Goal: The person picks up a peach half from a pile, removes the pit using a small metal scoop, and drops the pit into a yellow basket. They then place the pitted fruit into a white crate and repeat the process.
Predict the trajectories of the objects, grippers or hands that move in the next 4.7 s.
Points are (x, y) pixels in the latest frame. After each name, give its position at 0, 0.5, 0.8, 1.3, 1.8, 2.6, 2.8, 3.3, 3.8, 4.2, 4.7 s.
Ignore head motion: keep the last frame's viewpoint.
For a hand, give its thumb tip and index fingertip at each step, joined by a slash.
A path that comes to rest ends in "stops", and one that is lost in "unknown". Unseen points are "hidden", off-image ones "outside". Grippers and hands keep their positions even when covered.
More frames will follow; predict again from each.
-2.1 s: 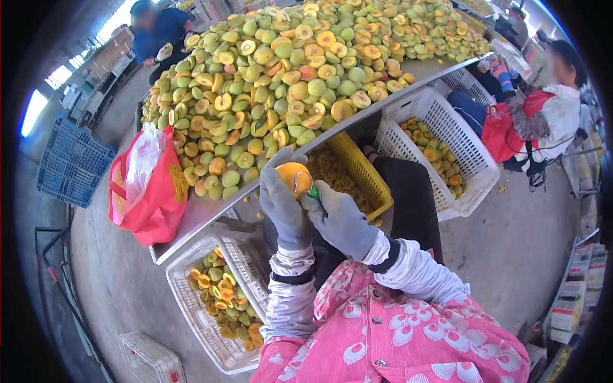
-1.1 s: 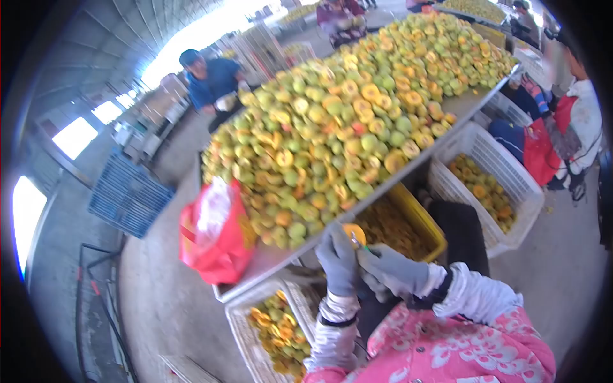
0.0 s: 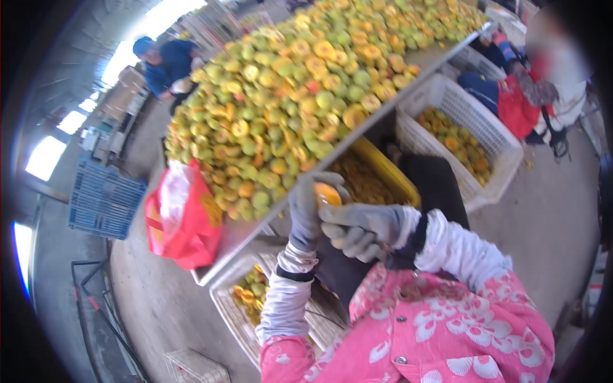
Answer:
green-handled metal pitting scoop: (325, 204) (337, 198) (342, 195) (364, 192) (370, 206) (328, 204) (329, 208) (326, 220) (329, 222) (328, 215) (352, 199)
orange peach half: (327, 194) (327, 195) (319, 201) (281, 259) hidden hidden hidden hidden hidden hidden hidden
orange peach half: hidden hidden hidden hidden hidden (313, 197) (315, 199) (314, 206) (326, 209) (331, 207) (319, 205)
left hand: (305, 176)/(336, 181) (301, 185)/(331, 178) (303, 188)/(320, 187) (268, 253)/(272, 253) (255, 188)/(242, 179) (283, 189)/(310, 174) (290, 193)/(312, 179) (288, 199)/(309, 185) (303, 194)/(328, 188) (313, 190)/(339, 188) (316, 200)/(306, 185)
right hand: (328, 208)/(344, 233) (338, 206)/(348, 226) (336, 202)/(345, 199) (361, 195)/(370, 193) (364, 213)/(370, 212) (325, 213)/(336, 209) (326, 220)/(335, 212) (322, 230)/(328, 226) (325, 231)/(342, 253) (332, 221)/(343, 245) (345, 207)/(351, 214)

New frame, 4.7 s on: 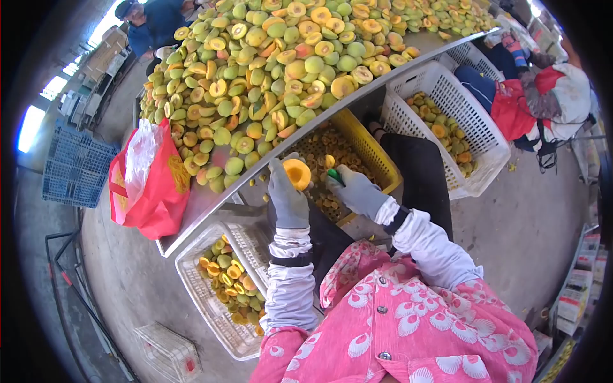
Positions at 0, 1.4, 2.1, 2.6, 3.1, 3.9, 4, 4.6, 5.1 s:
green-handled metal pitting scoop: (332, 172) (294, 176) (293, 194) (280, 184) (284, 187) (347, 180) (347, 172) (326, 188) (342, 168)
yellow-green peach half: hidden (263, 160) (277, 184) (281, 170) (288, 177) (296, 161) (298, 162) (312, 170) (306, 170)
yellow peach pit: hidden hidden hidden hidden hidden (339, 173) (340, 162) (317, 175) (336, 160)
left hand: (294, 169)/(283, 151) (235, 153)/(265, 148) (241, 162)/(280, 161) (256, 152)/(287, 150) (256, 154)/(308, 163) (276, 156)/(295, 144) (278, 160)/(296, 147) (290, 162)/(309, 151) (298, 165)/(302, 151)
right hand: (324, 180)/(330, 188) (291, 182)/(301, 177) (283, 201)/(292, 219) (282, 189)/(301, 220) (290, 187)/(311, 225) (340, 180)/(344, 191) (342, 178)/(347, 185) (323, 186)/(324, 210) (339, 168)/(343, 187)

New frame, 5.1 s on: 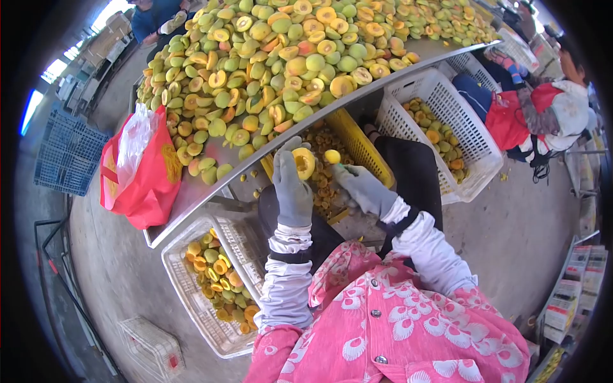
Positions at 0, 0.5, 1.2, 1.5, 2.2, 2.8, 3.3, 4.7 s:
green-handled metal pitting scoop: (338, 165) (337, 158) (325, 157) (328, 162) (326, 176) (328, 176) (329, 183) (352, 169)
yellow-green peach half: (303, 163) (288, 160) (310, 164) (310, 164) (292, 170) (298, 172) (297, 178) hidden
yellow peach pit: (331, 156) (317, 170) hidden hidden hidden hidden hidden hidden
left hand: (295, 157)/(300, 144) (281, 155)/(280, 144) (283, 168)/(296, 146) (303, 167)/(307, 151) (283, 169)/(292, 158) (296, 176)/(294, 157) (299, 190)/(281, 153) (217, 128)/(221, 115)
right hand: (335, 163)/(337, 184) (340, 173)/(344, 164) (313, 166)/(310, 167) (315, 171)/(311, 172) (316, 185)/(318, 191) (323, 185)/(327, 177) (322, 191)/(325, 180) (344, 171)/(351, 169)

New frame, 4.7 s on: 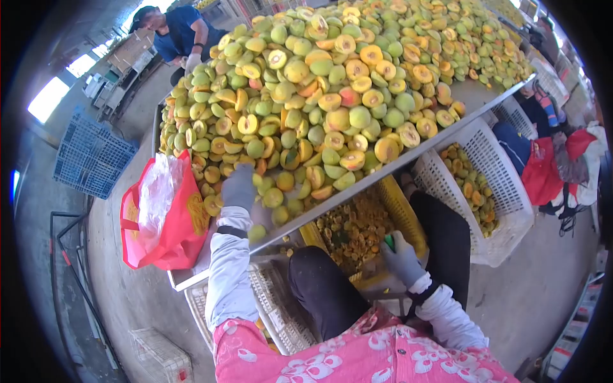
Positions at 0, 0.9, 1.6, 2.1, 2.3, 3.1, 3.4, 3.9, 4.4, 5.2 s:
green-handled metal pitting scoop: (390, 241) (346, 281) (370, 260) (371, 254) (366, 266) (378, 246) (381, 246) (327, 262) (328, 281) (339, 285)
yellow peach half: hidden (339, 270) (336, 250) (345, 268) (347, 268) hidden hidden hidden hidden hidden
green peach half: hidden hidden hidden hidden hidden hidden hidden (313, 253) (314, 276) (340, 269)
left hand: (248, 182)/(252, 168) (320, 254)/(345, 250) (322, 244)/(335, 229) (335, 258)/(351, 252) (335, 257)/(349, 249) (241, 273)/(228, 266) (275, 192)/(261, 193) (308, 243)/(311, 236) (279, 267)/(313, 259) (326, 248)/(343, 261)
right hand: (382, 244)/(388, 241) (335, 289)/(345, 289) (363, 259)/(357, 281) (361, 262)/(362, 263) (361, 275)/(367, 267) (372, 250)/(381, 246) (374, 249)/(380, 250) (323, 272)/(333, 265) (320, 292)/(331, 280) (336, 290)/(339, 312)

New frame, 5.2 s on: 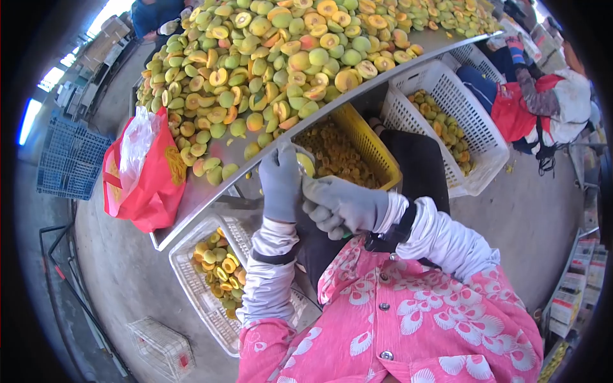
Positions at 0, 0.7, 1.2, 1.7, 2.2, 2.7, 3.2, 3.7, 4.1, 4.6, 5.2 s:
green-handled metal pitting scoop: (305, 174) (315, 166) (332, 159) (317, 164) (314, 184) (344, 165) (337, 156) (304, 154) (306, 167) (303, 163) (312, 167)
yellow-orange peach half: hidden hidden hidden hidden hidden hidden hidden (285, 148) (288, 161) (286, 158) (299, 155)
left hand: (288, 140)/(307, 158) (290, 140)/(323, 149) (296, 141)/(312, 147) (311, 151)/(303, 148) (295, 142)/(324, 157) (217, 205)/(210, 203) (264, 123)/(252, 114) (254, 132)/(290, 126) (242, 140)/(292, 142) (258, 136)/(295, 141) (270, 141)/(296, 129)
right hand: (301, 178)/(309, 208) (317, 171)/(325, 194) (335, 171)/(340, 163) (320, 172)/(321, 190) (316, 176)/(328, 205) (340, 173)/(345, 177) (334, 162)/(338, 158) (301, 166)/(306, 156) (306, 177)/(318, 168) (301, 174)/(311, 168) (308, 177)/(320, 171)

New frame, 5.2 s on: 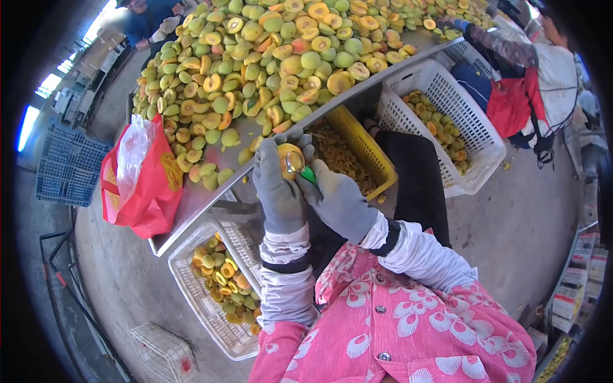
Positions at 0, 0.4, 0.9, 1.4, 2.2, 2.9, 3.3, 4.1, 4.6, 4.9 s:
green-handled metal pitting scoop: (304, 171) (303, 174) (312, 181) (314, 165) (342, 160) (345, 163) (308, 154) (303, 170) (297, 180) (303, 168)
yellow-orange peach half: (289, 160) (291, 158) (304, 163) (308, 156) (255, 193) hidden hidden hidden hidden hidden
yellow peach half: hidden hidden hidden hidden hidden hidden (280, 130) (290, 154) (288, 160) (304, 160)
left hand: (260, 147)/(286, 134) (260, 146)/(284, 126) (284, 143)/(305, 141) (288, 137)/(318, 140) (262, 182)/(252, 175) (214, 116)/(207, 115) (287, 131)/(279, 117) (256, 140)/(287, 131) (262, 140)/(289, 139) (285, 132)/(313, 144)
right hand: (299, 181)/(311, 175) (301, 182)/(307, 176) (305, 187)/(312, 215) (318, 168)/(327, 196) (336, 162)/(345, 164) (340, 165)/(343, 166) (304, 167)/(310, 168) (296, 180)/(309, 176) (287, 190)/(294, 210) (305, 181)/(317, 206)

